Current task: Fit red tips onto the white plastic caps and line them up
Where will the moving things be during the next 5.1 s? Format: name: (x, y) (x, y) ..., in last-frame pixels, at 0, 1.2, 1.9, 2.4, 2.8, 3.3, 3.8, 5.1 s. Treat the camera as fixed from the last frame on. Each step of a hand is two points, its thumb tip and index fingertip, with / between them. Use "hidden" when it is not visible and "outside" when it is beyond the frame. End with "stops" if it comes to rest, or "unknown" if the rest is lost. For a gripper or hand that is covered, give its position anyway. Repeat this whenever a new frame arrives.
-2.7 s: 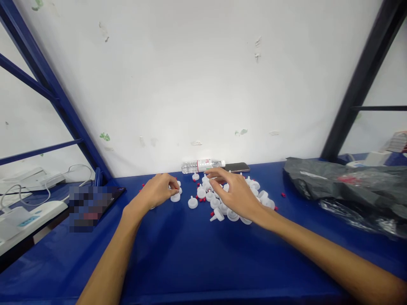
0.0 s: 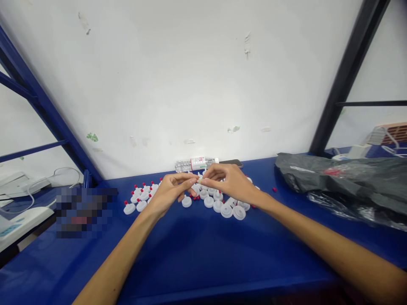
white plastic cap: (198, 184) (197, 181) (166, 199) (159, 200) stops
white plastic cap: (186, 202) (186, 202) (186, 202) (186, 202) (187, 202) (199, 185) (203, 179) (202, 184)
small red tip: hidden hidden hidden hidden hidden hidden (195, 198) (196, 178)
left hand: (199, 179)/(201, 178) (195, 174)/(194, 168) (160, 198)/(166, 198) (153, 199)/(157, 196) (192, 194)/(191, 196) (196, 182)/(195, 183) (194, 197)/(194, 194) (198, 181)/(198, 176)
right hand: (202, 182)/(204, 182) (209, 166)/(205, 172) (207, 172)/(203, 178) (207, 175)/(203, 182) (206, 175)/(202, 181) (197, 188)/(195, 181) (201, 182)/(201, 177) (198, 188)/(202, 185)

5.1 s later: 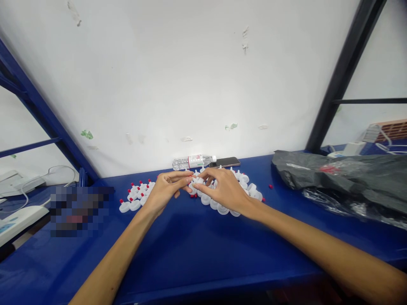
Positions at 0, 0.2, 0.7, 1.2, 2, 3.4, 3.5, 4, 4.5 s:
white plastic cap: (198, 181) (198, 180) (196, 179) (196, 179) (177, 197) hidden hidden hidden hidden
white plastic cap: hidden hidden hidden (206, 199) (206, 199) (205, 200) (204, 200) (203, 204) (202, 207)
small red tip: (193, 175) (192, 173) (192, 173) (193, 172) (175, 190) hidden hidden hidden hidden
left hand: (195, 179)/(195, 174) (195, 177)/(195, 171) (195, 179)/(195, 171) (196, 178)/(196, 170) (177, 193)/(179, 195) (192, 198)/(195, 199) stops
right hand: (194, 185)/(199, 182) (194, 183)/(198, 180) (194, 182)/(200, 167) (194, 182)/(200, 166) (198, 177)/(200, 165) (201, 193)/(205, 197) (201, 195)/(204, 198) (200, 202)/(202, 202) (198, 206)/(201, 204)

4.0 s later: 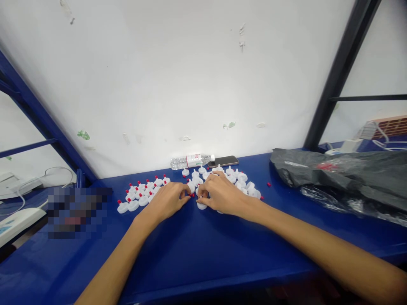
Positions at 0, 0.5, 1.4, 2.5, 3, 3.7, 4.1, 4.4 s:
white plastic cap: (202, 203) (200, 206) (197, 190) (197, 187) (196, 187) (195, 185) (176, 184) (161, 193)
small red tip: (192, 196) (192, 196) (192, 179) (191, 183) (191, 183) (192, 177) hidden hidden
left hand: (189, 196)/(190, 197) (189, 197)/(190, 199) (193, 178)/(193, 183) (195, 182)/(195, 184) (193, 181)/(194, 184) (193, 181)/(197, 174) (185, 186)/(182, 181) unknown
right hand: (198, 201)/(201, 201) (196, 205)/(199, 203) (196, 188)/(196, 188) (192, 191)/(195, 181) (192, 189)/(194, 178) (190, 196)/(186, 177) (192, 188)/(189, 171) (194, 187)/(187, 175)

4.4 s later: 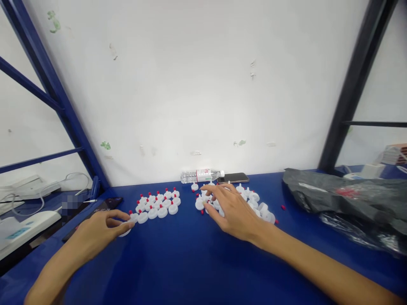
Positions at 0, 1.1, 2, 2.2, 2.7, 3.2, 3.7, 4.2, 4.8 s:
white plastic cap: (174, 207) (127, 232) stops
white plastic cap: hidden (209, 211) (205, 229) (204, 233) (205, 231) (208, 233) (199, 231) (155, 225) (143, 224)
small red tip: (202, 213) (202, 213) (191, 223) (194, 221) (203, 214) (208, 223) (199, 222) (154, 218) (139, 218)
right hand: (207, 204)/(201, 191) (213, 207)/(207, 211) (205, 226)/(200, 226) (204, 229)/(197, 224) (207, 206)/(209, 213) (207, 207)/(209, 214) (206, 209)/(208, 216) (206, 209)/(211, 218) (204, 219)/(196, 208)

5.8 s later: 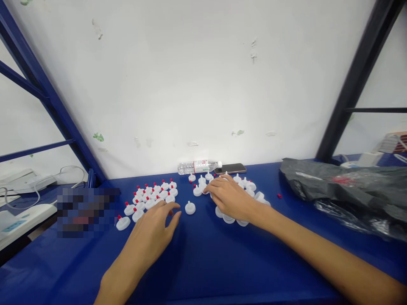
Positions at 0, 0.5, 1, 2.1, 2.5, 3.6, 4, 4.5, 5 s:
white plastic cap: (190, 208) (190, 208) (188, 217) (188, 217) (187, 217) (196, 218) (195, 216) (194, 212) (193, 211)
small red tip: hidden hidden (202, 194) (198, 204) (199, 209) (194, 210) (193, 209) (191, 203) (190, 202)
left hand: (178, 211)/(180, 208) (188, 217)/(192, 202) (185, 214)/(189, 214) (185, 215)/(189, 216) (186, 215)/(190, 216) (200, 221)/(200, 219) (197, 218)/(195, 190) (197, 213)/(193, 189) (194, 212)/(191, 191)
right hand: (213, 193)/(205, 195) (213, 195)/(205, 195) (215, 201)/(200, 194) (210, 207)/(199, 203) (206, 214)/(201, 212) (196, 213)/(194, 212) (196, 214)/(190, 213) (202, 201)/(187, 205) (206, 198)/(189, 199)

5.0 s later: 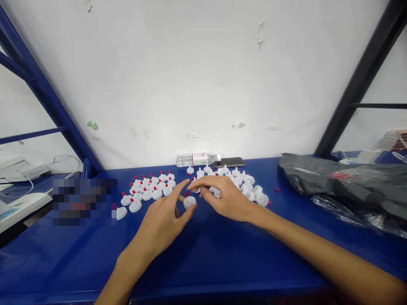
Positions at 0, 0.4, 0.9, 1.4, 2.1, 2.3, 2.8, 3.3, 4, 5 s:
white plastic cap: (190, 202) (176, 211) (153, 204) (151, 202) (145, 203) stops
white plastic cap: hidden hidden hidden hidden hidden hidden hidden hidden (220, 191) (219, 175)
small red tip: (188, 194) (175, 205) (151, 198) (148, 196) (144, 196) (143, 196) stops
left hand: (192, 204)/(189, 183) (178, 211)/(177, 208) (155, 204)/(152, 199) (153, 202)/(148, 190) (143, 195)/(143, 199) (142, 195)/(142, 199) (111, 206)/(105, 200) (115, 202)/(107, 197) (202, 219)/(206, 218) (235, 214)/(236, 210)
right hand: (204, 190)/(187, 191) (206, 188)/(191, 192) (206, 192)/(194, 201) (206, 192)/(195, 203) (206, 194)/(197, 205) (206, 195)/(197, 206) (207, 196)/(197, 207) (210, 185)/(203, 188) (224, 202)/(215, 196) (218, 177)/(213, 177)

